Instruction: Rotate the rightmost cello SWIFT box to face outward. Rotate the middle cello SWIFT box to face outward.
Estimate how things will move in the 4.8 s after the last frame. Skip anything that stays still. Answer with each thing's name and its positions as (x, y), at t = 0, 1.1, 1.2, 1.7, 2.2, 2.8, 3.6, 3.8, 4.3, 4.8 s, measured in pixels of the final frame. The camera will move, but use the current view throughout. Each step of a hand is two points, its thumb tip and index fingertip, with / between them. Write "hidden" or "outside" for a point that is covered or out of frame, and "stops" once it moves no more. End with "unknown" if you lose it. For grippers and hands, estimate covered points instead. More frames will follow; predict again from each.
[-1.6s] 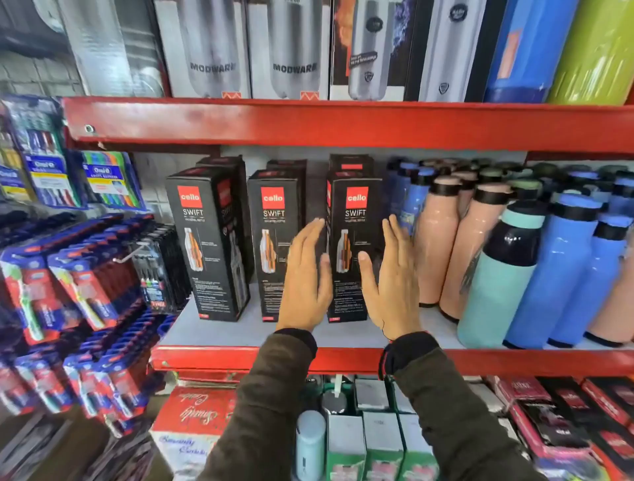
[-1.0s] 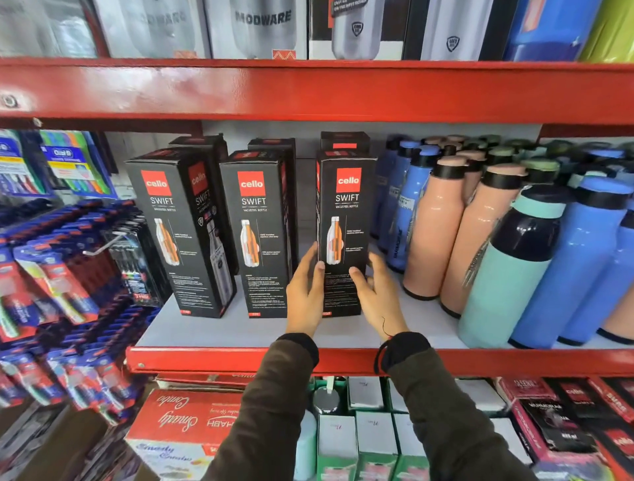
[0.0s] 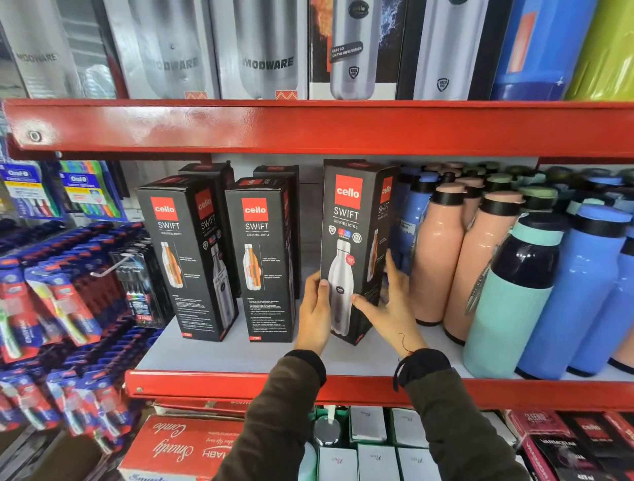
left hand: (325, 283)/(332, 278) (327, 291)/(324, 282) (328, 292)/(324, 282) (314, 292)/(316, 283) (240, 291)/(231, 270) (207, 286)/(246, 281) (238, 295)/(241, 283) (239, 296)/(241, 282) (244, 298)/(247, 282) (208, 305)/(203, 282)
right hand: (350, 297)/(385, 248) (360, 296)/(367, 262) (360, 296)/(368, 266) (360, 292)/(368, 288) (286, 298)/(297, 276) (246, 305)/(278, 277) (269, 301)/(290, 262) (276, 300)/(287, 267) (282, 301)/(292, 275) (254, 303)/(261, 294)

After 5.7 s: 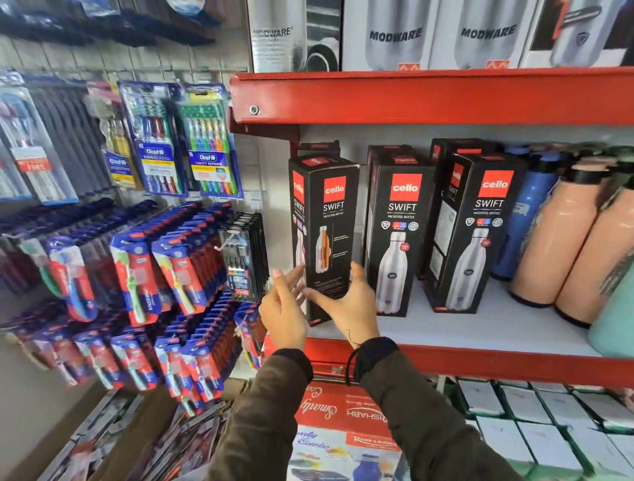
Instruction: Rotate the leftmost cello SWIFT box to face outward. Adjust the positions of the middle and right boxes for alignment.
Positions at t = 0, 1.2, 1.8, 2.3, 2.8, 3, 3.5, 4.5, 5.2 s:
black cello SWIFT box: (396, 236) (396, 236) (396, 236) (396, 236) (396, 236) (396, 236) (393, 236) (415, 258) (412, 260)
black cello SWIFT box: (324, 238) (319, 235) (315, 247) (315, 251) stops
left hand: (274, 274)/(300, 267) (299, 272)/(301, 257) (297, 290)/(297, 276) (294, 297)/(289, 286) (311, 313)/(297, 294) (377, 297)/(371, 273) (372, 264)/(364, 257) (385, 294)/(378, 280) (482, 301)/(483, 273)
right hand: (305, 290)/(337, 263) (334, 276)/(341, 245) (334, 289)/(338, 268) (336, 299)/(340, 280) (383, 304)/(380, 287) (416, 290)/(420, 271) (410, 270)/(415, 256) (433, 304)/(433, 281) (502, 292)/(501, 273)

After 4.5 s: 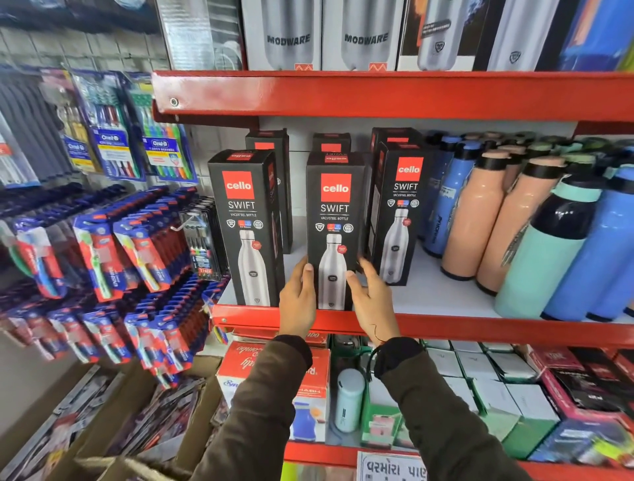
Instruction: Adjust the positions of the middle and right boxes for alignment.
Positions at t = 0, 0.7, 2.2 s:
black cello SWIFT box: (397, 214) (397, 214) (416, 243)
left hand: (308, 265)/(308, 254) (379, 267)/(380, 244) (389, 272)/(382, 256)
right hand: (350, 273)/(354, 254) (409, 262)/(413, 247) (433, 277)/(431, 265)

